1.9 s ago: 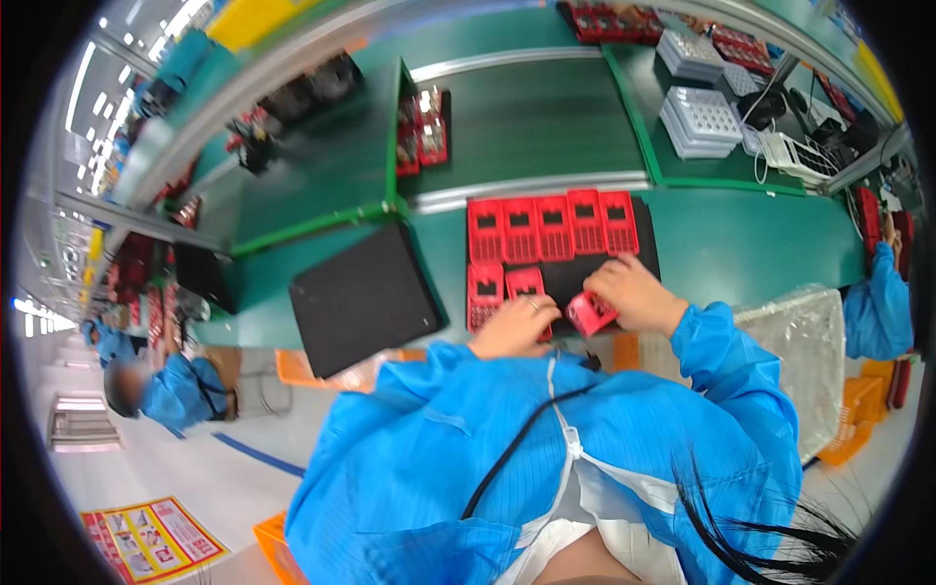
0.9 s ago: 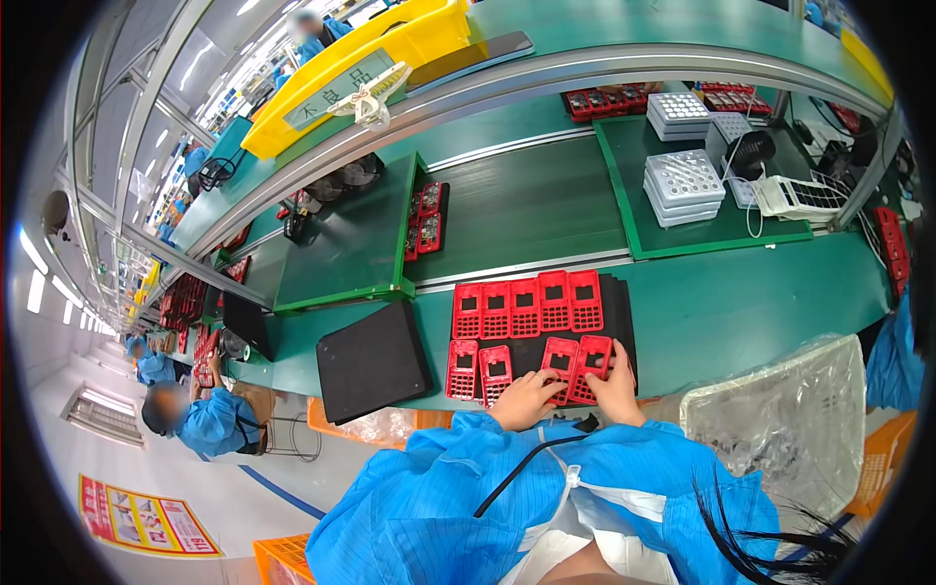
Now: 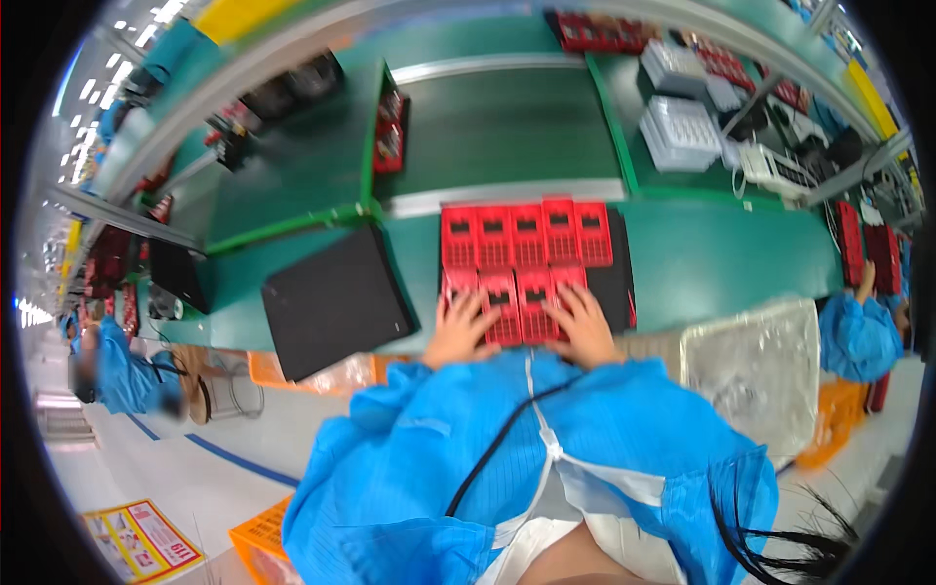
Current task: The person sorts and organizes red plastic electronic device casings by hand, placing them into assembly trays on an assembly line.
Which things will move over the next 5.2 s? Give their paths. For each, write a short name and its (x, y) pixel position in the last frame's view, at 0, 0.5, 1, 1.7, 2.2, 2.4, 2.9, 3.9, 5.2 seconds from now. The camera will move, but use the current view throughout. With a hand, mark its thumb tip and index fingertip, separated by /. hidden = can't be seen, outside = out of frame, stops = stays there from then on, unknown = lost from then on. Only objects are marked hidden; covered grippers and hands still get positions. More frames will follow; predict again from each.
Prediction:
red plastic casing: (461, 297) (456, 301) (474, 294) hidden hidden hidden hidden (490, 315) (490, 315)
red plastic casing: hidden hidden hidden (658, 393) (641, 395) (667, 390) (732, 417) (716, 426) (693, 417)
red plastic casing: hidden hidden hidden hidden hidden (655, 390) (709, 424) (685, 439) (664, 434)
left hand: (496, 349)/(496, 310) (486, 349)/(489, 310) (483, 346)/(487, 310) (681, 398)/(696, 388) (679, 401)/(687, 395) (683, 400)/(691, 391) (717, 431)/(722, 394) (687, 443)/(693, 418) (685, 401)/(678, 415)
right hand: (551, 347)/(546, 304) (544, 345)/(543, 301) (546, 348)/(569, 299) (637, 420)/(643, 412) (627, 391)/(634, 397) (660, 390)/(654, 387) (740, 396)/(736, 395) (726, 404)/(719, 410) (694, 407)/(699, 390)

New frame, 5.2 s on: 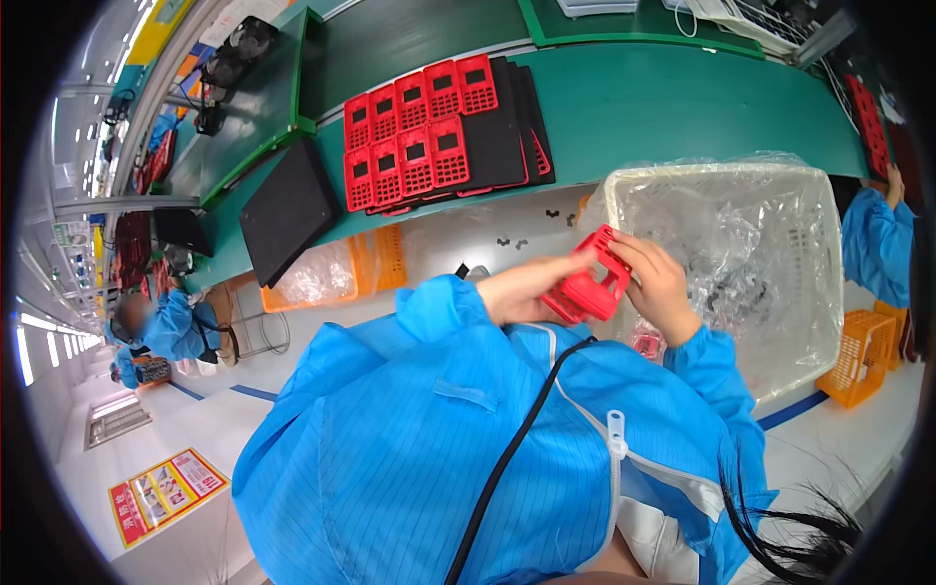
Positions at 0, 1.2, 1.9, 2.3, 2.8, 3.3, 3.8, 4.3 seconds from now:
stack of black trays with red casings: (443, 135) (442, 148) (460, 135) (709, 110) (686, 81) stops
red plastic casing: (358, 180) (358, 184) (381, 173) (665, 128) hidden hidden hidden hidden
red plastic casing: (386, 171) (393, 183) (421, 170) (699, 134) hidden hidden hidden hidden
red plastic casing: (415, 162) (432, 177) (464, 162) (730, 137) hidden hidden hidden hidden
red plastic casing: (449, 152) (470, 167) (503, 150) (756, 138) hidden hidden hidden hidden
red plastic casing: (600, 269) (498, 151) (520, 128) (776, 122) hidden hidden hidden hidden
red plastic casing: (573, 297) (338, 178) (369, 159) (633, 105) (424, 155) (258, 283) (256, 280) (360, 199)
black foam tray: (290, 211) (290, 211) (290, 211) (290, 211) (290, 211) (285, 227) (280, 223) (409, 156)
left hand: (590, 248)/(600, 275) (337, 184)/(346, 175) (363, 160)/(374, 152) (611, 92)/(629, 99) (414, 157)/(427, 157) (255, 285)/(258, 283) (253, 281)/(257, 279) (353, 200)/(352, 198)
right hand: (625, 266)/(619, 238) (548, 129)/(559, 140) (581, 111)/(587, 129) (786, 112)/(786, 129) (461, 176)/(459, 175) (318, 222)/(329, 204) (306, 196)/(316, 178) (483, 159)/(499, 132)

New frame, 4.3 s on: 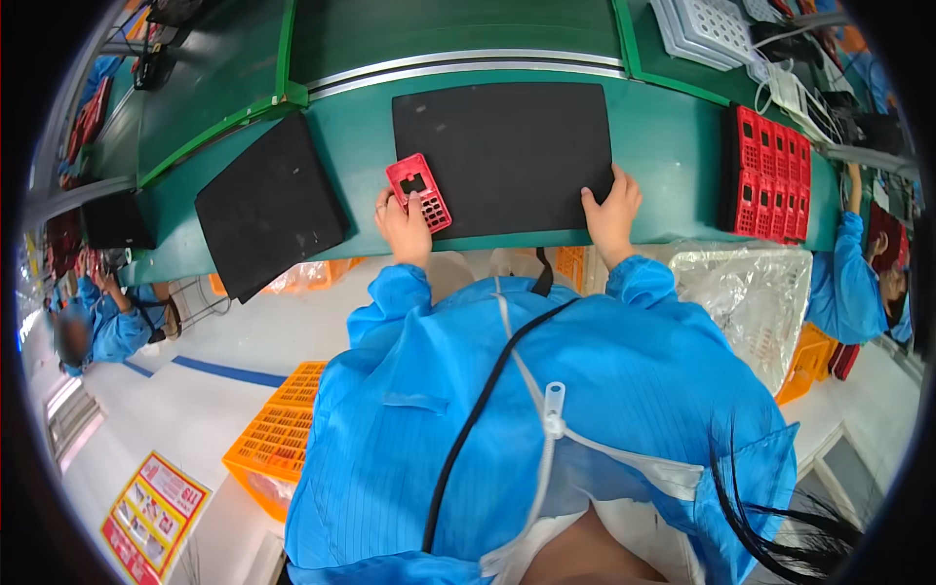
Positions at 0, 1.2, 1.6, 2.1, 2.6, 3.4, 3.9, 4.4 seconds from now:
red plastic casing: (418, 193) (429, 121) stops
black foam tray: (503, 158) (541, 149) stops
red plastic casing: hidden hidden hidden hidden (674, 301) (717, 318) (688, 319) (712, 343)
red plastic casing: hidden hidden hidden hidden hidden (702, 342) (682, 330) (693, 369)
left hand: (409, 194)/(403, 187) (761, 365)/(758, 362) (745, 335)/(744, 337) (727, 324)/(725, 325) (700, 324)/(696, 319) (712, 306)/(714, 316) (695, 308)/(699, 306) (689, 316)/(686, 320)
right hand: (587, 189)/(611, 166) (627, 307)/(635, 300) (635, 286)/(661, 283) (630, 286)/(649, 284) (688, 297)/(694, 301) (733, 335)/(732, 332) (738, 307)/(738, 292) (772, 345)/(763, 341)

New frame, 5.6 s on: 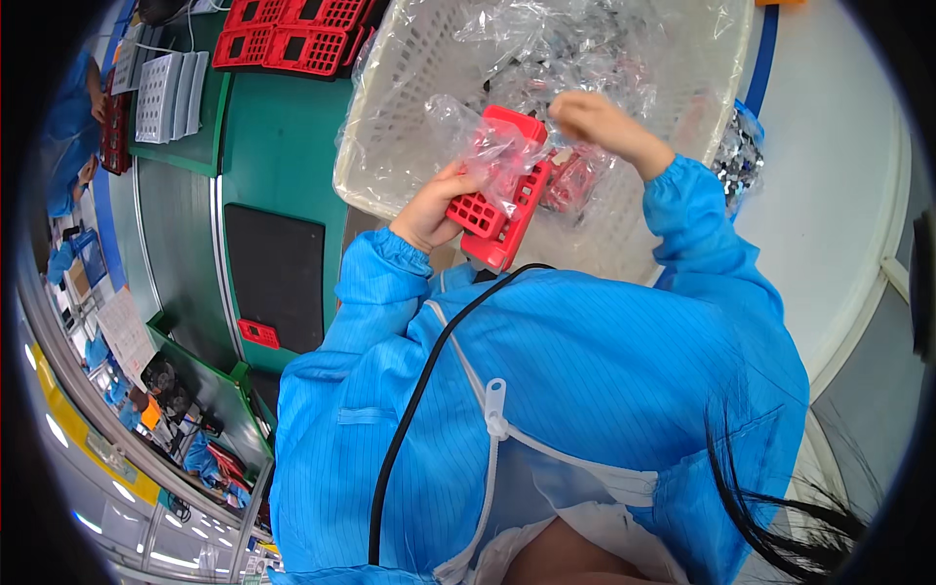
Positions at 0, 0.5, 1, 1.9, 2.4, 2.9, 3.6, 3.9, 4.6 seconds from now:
red plastic casing: (493, 173) (441, 107) (424, 111) (445, 105) (446, 165) (313, 276) (256, 308) stops
red plastic casing: (507, 216) (480, 134) (474, 128) (501, 124) (499, 183) (321, 259) (267, 263) (263, 265) (250, 256)
red plastic casing: hidden hidden hidden hidden hidden hidden (268, 247) (259, 232) (274, 277)
red plastic casing: hidden hidden hidden hidden hidden hidden (263, 242) (253, 229) (270, 270)
clear plastic bag: (475, 139) (417, 85) (389, 100) (422, 89) hidden hidden hidden hidden hidden
left hand: (483, 176)/(501, 149) (429, 102)/(446, 89) (414, 107)/(415, 93) (442, 115)/(430, 89) (442, 171)/(450, 139) (315, 292)/(288, 262) (296, 311)/(265, 307) (299, 301)/(277, 285) (296, 324)/(263, 318)
right hand: (553, 117)/(551, 132) (508, 149)/(514, 163) (589, 134)/(573, 159) (559, 138)/(576, 120) (521, 142)/(494, 139) (329, 277)/(316, 242) (262, 257)/(264, 234) (253, 244)/(255, 214) (291, 283)/(254, 262)

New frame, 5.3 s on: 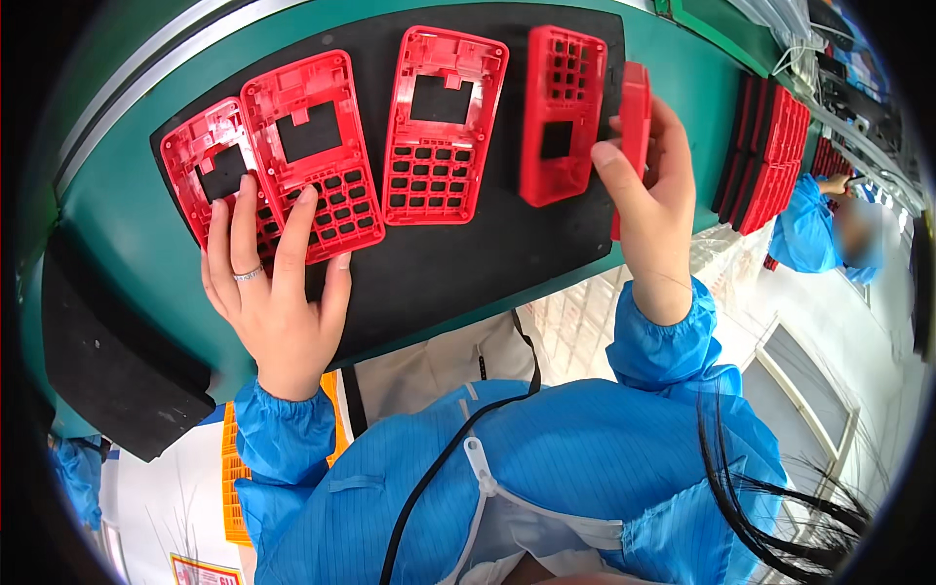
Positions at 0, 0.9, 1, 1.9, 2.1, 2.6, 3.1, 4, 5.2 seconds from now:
red plastic casing: (219, 183) (275, 187) (275, 187) (238, 183) (245, 173) (268, 168) (264, 197) (260, 251) hidden
red plastic casing: (313, 154) (339, 152) (339, 152) (315, 156) (344, 146) (347, 154) (344, 155) (338, 158) hidden
red plastic casing: (562, 116) (582, 194) (584, 183) (541, 122) (535, 100) (558, 104) (526, 91) (562, 119) hidden
red plastic casing: (632, 146) (702, 161) (654, 148) (609, 124) (577, 101) (623, 131) (598, 81) (620, 111) hidden
left hand: (328, 250)/(308, 194) (542, 228)/(559, 222) (526, 203)/(553, 194) (327, 266)/(296, 210) (342, 255)/(320, 193) (338, 249)/(320, 193) unknown
right hand: (601, 146)/(640, 97) (728, 145)/(703, 119) (671, 127)/(660, 97) (539, 212)/(545, 130) (500, 209)/(494, 97) (533, 207)/(600, 108) (532, 192)/(539, 110) (479, 224)/(569, 123) (594, 239)/(605, 232)

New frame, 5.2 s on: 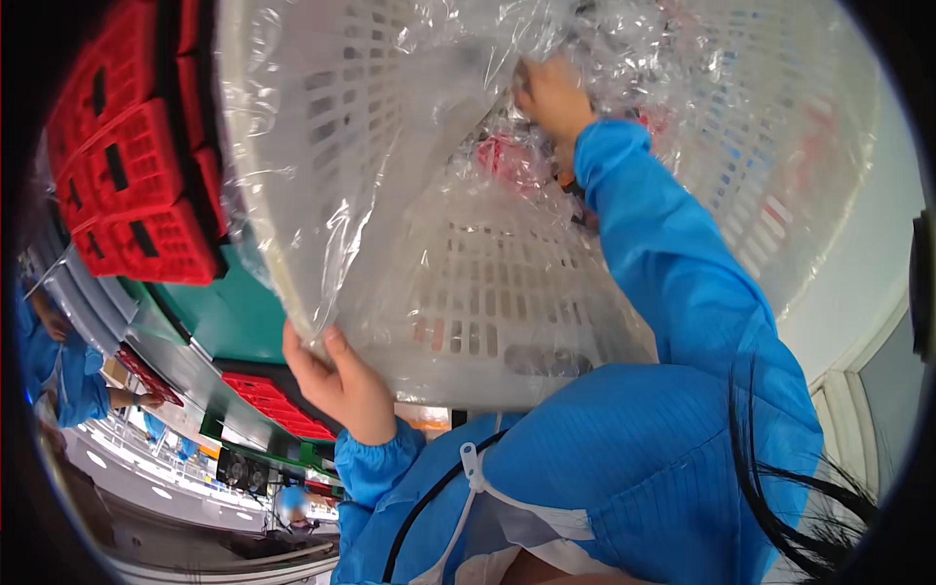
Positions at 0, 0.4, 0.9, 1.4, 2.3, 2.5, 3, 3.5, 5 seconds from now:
bunch of bagged red casings: (507, 158) (501, 153) (468, 164) (516, 67) hidden hidden (563, 69) (594, 293) (390, 211)
left hand: (325, 327)/(293, 308) (320, 335)/(288, 316) (317, 331)/(286, 312) (317, 333)/(282, 314) (321, 338)/(284, 320) (324, 334)/(288, 315) (323, 327)/(289, 306) (530, 411)/(427, 318) (291, 245)/(351, 125)
right hand: (520, 99)/(520, 72) (491, 168)/(505, 139) (500, 175)/(495, 153) (520, 76)/(541, 45) (500, 61)/(498, 29) (499, 44)/(494, 29) (548, 30)/(550, 10) (667, 266)/(669, 141) (538, 309)/(532, 262)

